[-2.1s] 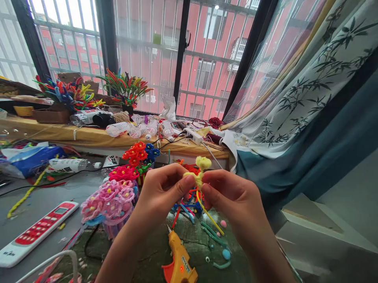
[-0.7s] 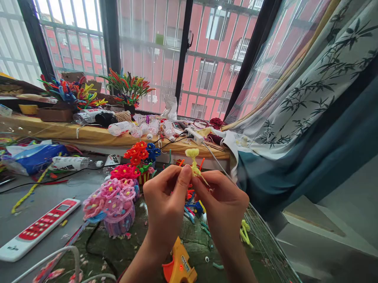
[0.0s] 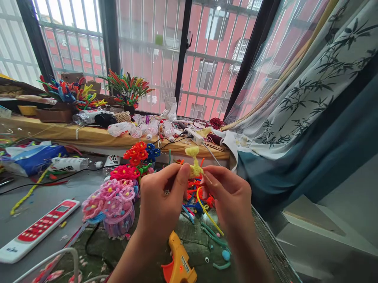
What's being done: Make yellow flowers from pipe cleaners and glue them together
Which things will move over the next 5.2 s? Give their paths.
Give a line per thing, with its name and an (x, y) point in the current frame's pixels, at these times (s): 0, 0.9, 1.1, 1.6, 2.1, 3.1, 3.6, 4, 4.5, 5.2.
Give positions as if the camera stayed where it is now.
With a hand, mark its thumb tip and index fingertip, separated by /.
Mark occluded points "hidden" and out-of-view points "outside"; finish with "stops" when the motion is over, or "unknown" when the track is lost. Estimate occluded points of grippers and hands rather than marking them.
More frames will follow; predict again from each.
yellow pipe cleaner flower: (194, 162) (201, 167) (204, 169) (203, 172) (198, 171) (194, 170) (200, 172) (203, 172) (202, 170) (203, 176)
left hand: (188, 169)/(188, 199) (203, 177)/(200, 189) (201, 171)/(194, 195) (202, 178)/(198, 198) (192, 179)/(188, 200) (190, 178)/(186, 198) (196, 180)/(191, 200) (197, 181)/(194, 200) (200, 178)/(194, 207) (200, 180)/(196, 201)
right hand: (204, 173)/(200, 175) (199, 184)/(201, 195) (199, 184)/(202, 196) (198, 189)/(200, 201) (197, 186)/(194, 189) (197, 187)/(192, 198) (200, 187)/(199, 198) (193, 194)/(200, 194) (204, 188)/(200, 194) (203, 190)/(199, 207)

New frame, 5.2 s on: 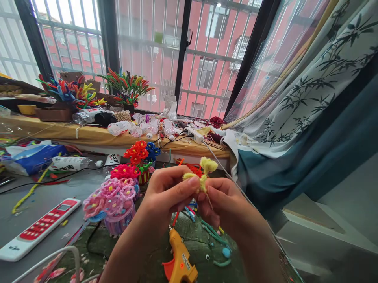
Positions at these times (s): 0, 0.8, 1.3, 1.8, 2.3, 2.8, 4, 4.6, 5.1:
yellow pipe cleaner flower: (204, 175) (205, 177) (218, 174) (220, 174) (216, 171) (215, 177) (213, 179) (212, 179) (213, 182)
left hand: (201, 178)/(197, 199) (205, 182)/(191, 204) (213, 190)/(211, 193) (204, 186)/(206, 194) (204, 178)/(200, 200) (206, 192)/(204, 198) (206, 195)/(208, 204) (207, 195)/(209, 205) (211, 197)/(212, 208)
right hand: (204, 188)/(200, 205) (205, 185)/(204, 193) (213, 171)/(220, 188) (214, 172)/(223, 189) (204, 184)/(207, 188) (203, 192)/(211, 199) (202, 197)/(211, 201) (202, 194)/(216, 203) (215, 187)/(218, 205)

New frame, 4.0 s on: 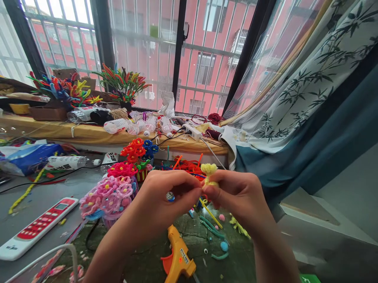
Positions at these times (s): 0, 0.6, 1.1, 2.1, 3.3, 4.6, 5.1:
yellow pipe cleaner flower: (208, 175) (207, 175) (207, 179) (216, 171) (215, 183) (221, 181) (221, 182)
left hand: (201, 191)/(203, 201) (202, 191)/(204, 201) (205, 194)/(207, 204) (202, 188)/(205, 200) (209, 192)/(217, 198) (199, 192)/(202, 197) (214, 185)/(220, 188)
right hand: (196, 194)/(205, 197) (197, 191)/(211, 199) (209, 183)/(213, 201) (211, 176)/(218, 195) (206, 209)/(216, 222) (217, 195)/(232, 213) (222, 192)/(223, 211)

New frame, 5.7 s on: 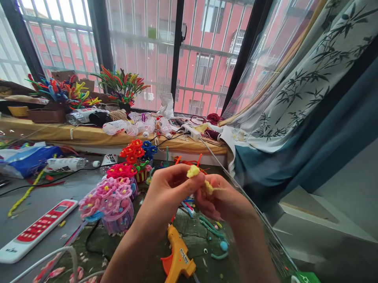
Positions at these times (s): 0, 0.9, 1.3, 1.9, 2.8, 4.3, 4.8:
yellow pipe cleaner flower: (200, 178) (200, 177) (197, 183) (196, 183) (195, 186) (200, 169) (202, 196)
left hand: (211, 177)/(206, 188) (194, 167)/(197, 175) (187, 176)/(191, 178) (188, 185)/(190, 190) (193, 178)/(191, 191) (198, 175)/(199, 174) (194, 186)/(199, 189)
right hand: (215, 184)/(206, 208) (202, 170)/(202, 180) (197, 175)/(202, 189) (196, 180)/(198, 190) (194, 185)/(200, 181) (204, 171)/(199, 176) (197, 188)/(195, 191)

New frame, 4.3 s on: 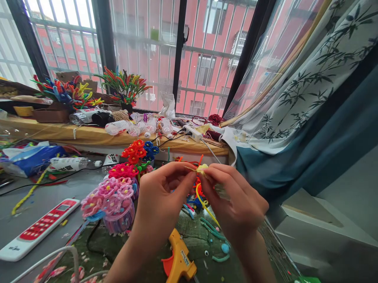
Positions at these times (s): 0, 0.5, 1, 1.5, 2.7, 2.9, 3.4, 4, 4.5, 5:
yellow pipe cleaner flower: (202, 170) (204, 197) (226, 219) (200, 188) (207, 175) (205, 180) (208, 207) (208, 176) (203, 193) (210, 208)
left hand: (200, 176)/(201, 175) (196, 187)/(201, 190) (207, 198)/(211, 207) (191, 173)/(197, 187) (201, 176)/(202, 181) (200, 179)/(203, 181) (200, 183)/(203, 190) (206, 184)/(208, 194) (200, 178)/(200, 182) (204, 182)/(200, 191)
right hand: (206, 172)/(201, 176) (199, 189)/(197, 192) (211, 201)/(204, 209) (203, 184)/(200, 189) (207, 179)/(205, 180) (205, 178)/(204, 183) (204, 184)/(200, 197) (206, 173)/(207, 183) (203, 178)/(205, 187) (203, 187)/(204, 198)

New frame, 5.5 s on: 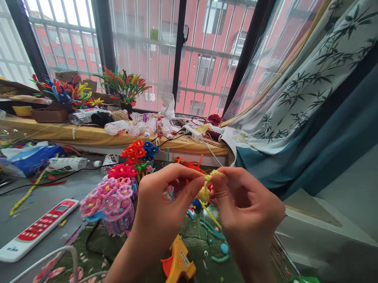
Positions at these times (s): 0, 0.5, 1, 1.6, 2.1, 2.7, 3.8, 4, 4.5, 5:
yellow pipe cleaner flower: (207, 185) (207, 177) (214, 210) (219, 199) (216, 187) (216, 191) (217, 184) (223, 191) (234, 227) (209, 198)
left hand: (203, 180)/(205, 187) (199, 185)/(206, 193) (203, 199)/(203, 213) (221, 193)/(211, 203) (212, 178)/(208, 191) (206, 182)/(205, 193) (194, 190)/(207, 178) (195, 182)/(208, 178) (210, 194)/(218, 209) (186, 181)/(198, 195)
right hand: (211, 174)/(212, 181) (220, 178)/(206, 180) (211, 196)/(207, 210) (212, 183)/(213, 193) (207, 193)/(203, 192) (206, 196)/(205, 198) (208, 182)/(204, 181) (216, 185)/(210, 189) (225, 222)/(217, 225) (200, 203)/(215, 222)

